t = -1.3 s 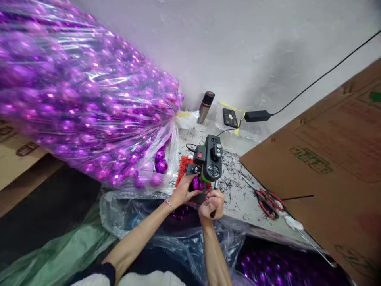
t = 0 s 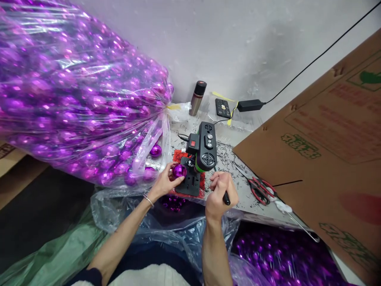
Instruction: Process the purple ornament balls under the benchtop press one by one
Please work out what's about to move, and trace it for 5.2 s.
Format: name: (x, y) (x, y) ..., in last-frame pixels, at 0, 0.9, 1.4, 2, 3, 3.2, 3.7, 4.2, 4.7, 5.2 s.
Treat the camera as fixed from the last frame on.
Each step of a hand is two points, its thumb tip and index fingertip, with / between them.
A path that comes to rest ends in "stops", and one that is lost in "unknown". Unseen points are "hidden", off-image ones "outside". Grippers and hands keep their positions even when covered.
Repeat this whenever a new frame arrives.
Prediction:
black press lever handle: (226, 198) (222, 203) (211, 206) (207, 206) (218, 204) (223, 202) (225, 200) (212, 206) (205, 205) (227, 199)
purple ornament ball: (179, 171) (191, 177) (192, 176) (192, 177) hidden hidden hidden hidden hidden hidden
purple ornament ball: (155, 151) (155, 151) (155, 151) (155, 151) (163, 151) (176, 165) (187, 174) (191, 177) stops
left hand: (183, 177)/(179, 165) (195, 186)/(192, 169) (196, 186)/(192, 170) (196, 186)/(194, 169) (168, 152)/(165, 144) (174, 162)/(176, 159) (190, 182)/(186, 168) (194, 185)/(190, 169) stops
right hand: (224, 175)/(210, 188) (219, 182)/(207, 191) (213, 191)/(201, 195) (211, 193)/(200, 197) (218, 184)/(206, 193) (222, 180)/(209, 190) (221, 177)/(209, 188) (214, 190)/(202, 194) (209, 193)/(199, 196) (226, 176)/(212, 189)

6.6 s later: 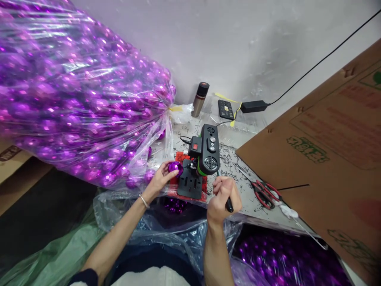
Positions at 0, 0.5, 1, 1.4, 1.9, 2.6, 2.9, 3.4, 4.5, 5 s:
black press lever handle: (229, 205) (226, 206) (222, 209) (213, 211) (212, 210) (220, 208) (218, 208) (223, 207) (225, 210) (223, 210)
purple ornament ball: (174, 168) (190, 177) (194, 179) (193, 179) (193, 180) (178, 198) (156, 226) hidden hidden hidden
purple ornament ball: hidden hidden hidden hidden hidden hidden (144, 145) (167, 157) (192, 181) (188, 176)
left hand: (178, 171)/(175, 162) (194, 185)/(188, 172) (195, 187)/(190, 174) (195, 188)/(191, 174) (195, 188)/(191, 173) (177, 196)/(176, 178) (146, 153)/(149, 147) (166, 154)/(167, 152) (193, 189)/(191, 174) (188, 182)/(186, 170)
right hand: (227, 181)/(212, 193) (224, 184)/(211, 194) (219, 188)/(208, 197) (216, 196)/(202, 199) (215, 196)/(203, 198) (221, 188)/(209, 197) (218, 190)/(206, 197) (222, 187)/(209, 195) stops

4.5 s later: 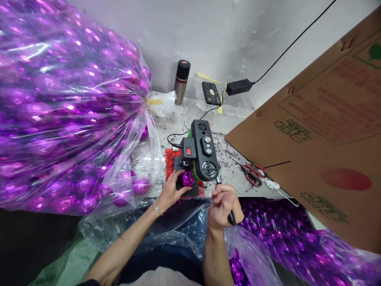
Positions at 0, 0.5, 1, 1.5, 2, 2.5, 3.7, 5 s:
black press lever handle: (231, 217) (228, 215) (225, 212) (224, 212) (219, 211) (215, 211) (225, 210) (219, 211)
purple ornament ball: (188, 179) (182, 174) (180, 171) (186, 175) (187, 176) (188, 176) (185, 189) hidden
left hand: (190, 187)/(185, 172) (184, 181)/(179, 168) (179, 176)/(177, 166) (187, 181)/(182, 168) (188, 182)/(185, 169) (188, 183)/(185, 169) (186, 199)/(182, 180) (160, 175)/(153, 163)
right hand: (227, 194)/(212, 204) (224, 192)/(212, 204) (220, 192)/(209, 203) (218, 192)/(208, 201) (217, 194)/(206, 202) (214, 197)/(202, 200) (222, 191)/(210, 200) (217, 195)/(205, 203)

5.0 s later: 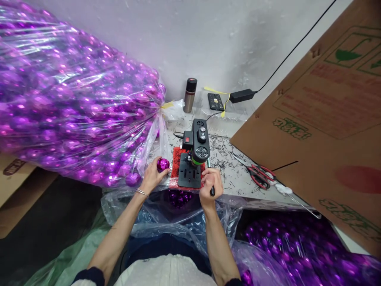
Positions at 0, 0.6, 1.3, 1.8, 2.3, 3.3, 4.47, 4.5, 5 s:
purple ornament ball: (163, 164) (170, 168) (184, 169) (190, 171) (192, 171) (192, 171) hidden hidden hidden
purple ornament ball: hidden hidden hidden hidden hidden hidden (150, 145) (153, 146) (176, 169)
left hand: (168, 168)/(162, 157) (174, 170)/(167, 161) (187, 172)/(183, 163) (194, 176)/(189, 164) (195, 176)/(190, 165) (196, 175)/(191, 164) (157, 148)/(153, 143) (160, 148)/(155, 142) (175, 165)/(178, 163)

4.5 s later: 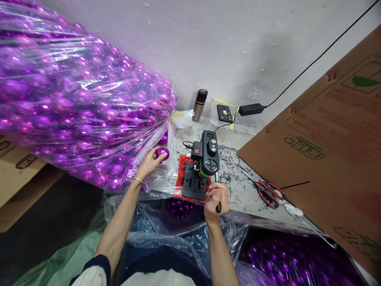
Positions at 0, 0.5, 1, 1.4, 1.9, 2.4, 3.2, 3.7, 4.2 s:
black press lever handle: (218, 207) (226, 204) (227, 202) (226, 204) (224, 206) (218, 208) (217, 208) (228, 203) (220, 206)
purple ornament ball: (162, 153) (184, 178) (187, 178) (197, 178) (198, 180) (198, 180) (199, 180) (199, 180) (181, 216)
left hand: (167, 154)/(163, 148) (181, 173)/(184, 171) (192, 181)/(185, 174) (198, 186)/(195, 172) (200, 187)/(196, 173) (199, 187)/(196, 173) (200, 186)/(197, 173) (200, 189)/(197, 174) (166, 152)/(168, 148)
right hand: (217, 191)/(207, 197) (223, 184)/(212, 195) (224, 183)/(213, 194) (223, 185)/(212, 193) (221, 188)/(211, 196) (217, 194)/(207, 197) (216, 194)/(207, 197) (224, 185)/(213, 194) (218, 190)/(209, 198)

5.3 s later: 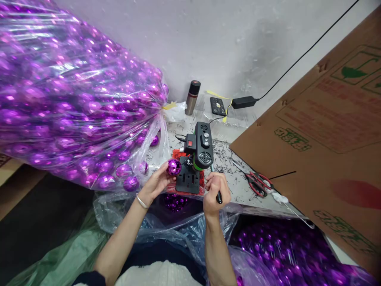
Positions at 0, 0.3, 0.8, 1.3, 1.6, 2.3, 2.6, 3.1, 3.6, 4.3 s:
purple ornament ball: (174, 167) (177, 175) (178, 170) (184, 169) stops
left hand: (170, 163)/(174, 161) (172, 168)/(179, 172) (180, 170)/(177, 163) (186, 172)/(183, 162) stops

